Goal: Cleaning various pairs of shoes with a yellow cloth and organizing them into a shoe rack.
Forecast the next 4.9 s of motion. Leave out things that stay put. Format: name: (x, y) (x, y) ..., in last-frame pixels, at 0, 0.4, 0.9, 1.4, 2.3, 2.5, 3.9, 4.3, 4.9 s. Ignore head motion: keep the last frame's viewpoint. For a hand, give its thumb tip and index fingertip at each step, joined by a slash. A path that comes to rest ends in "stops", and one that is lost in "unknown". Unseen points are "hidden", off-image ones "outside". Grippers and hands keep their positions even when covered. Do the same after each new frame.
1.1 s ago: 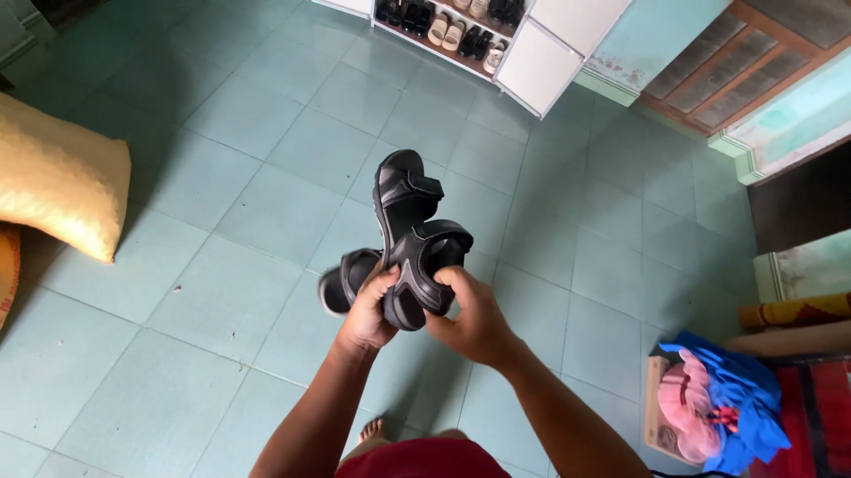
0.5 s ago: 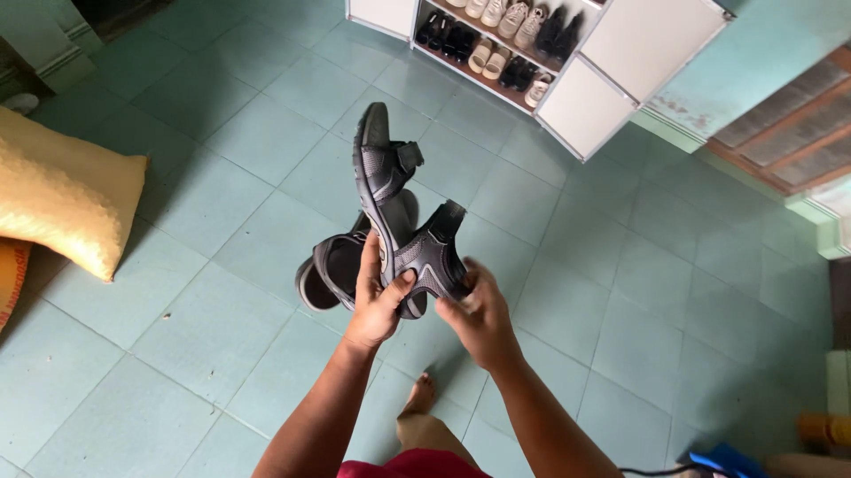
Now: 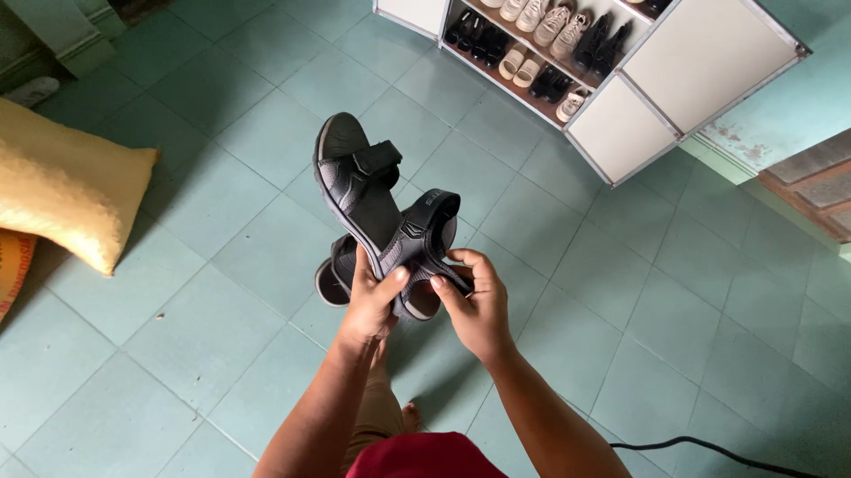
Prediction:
black strap sandal: (383, 219) (367, 125) (397, 97) (501, 75) (483, 41) (490, 17) outside outside outside
black strap sandal: (346, 270) (444, 141) (449, 120) (534, 111) (590, 66) (589, 42) outside stops
left hand: (403, 270)/(385, 223) (336, 153)/(372, 132) (360, 114)/(386, 109) (474, 76)/(493, 76) (468, 32)/(472, 31) (478, 9)/(482, 9) outside outside outside
right hand: (436, 280)/(449, 257) (508, 146)/(510, 129) (417, 158)/(422, 134) (496, 144)/(498, 127) (608, 73)/(605, 64) (610, 45)/(604, 39) outside outside outside

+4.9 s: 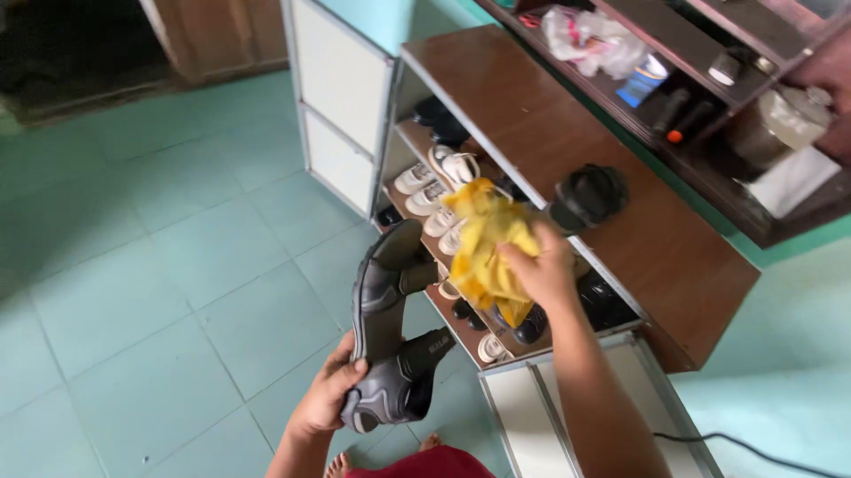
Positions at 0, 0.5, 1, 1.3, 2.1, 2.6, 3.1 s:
black strap sandal: (392, 329) (377, 361) (357, 316) (314, 305) (358, 324) (342, 352) (337, 369)
yellow cloth: (492, 250) (413, 258) (419, 313) (459, 305) (467, 319) (412, 352) (387, 357)
left hand: (367, 364)/(383, 323) (332, 380)/(366, 361) (320, 334)/(354, 323) (293, 324)/(327, 299) (283, 321)/(286, 295) (281, 330)/(295, 309) (293, 342)/(300, 322)
right hand: (491, 253)/(497, 228) (433, 257)/(433, 232) (426, 301)/(422, 280) (452, 317)/(452, 293) (474, 337)/(481, 307) (453, 321)/(448, 302) (398, 371)/(399, 323)

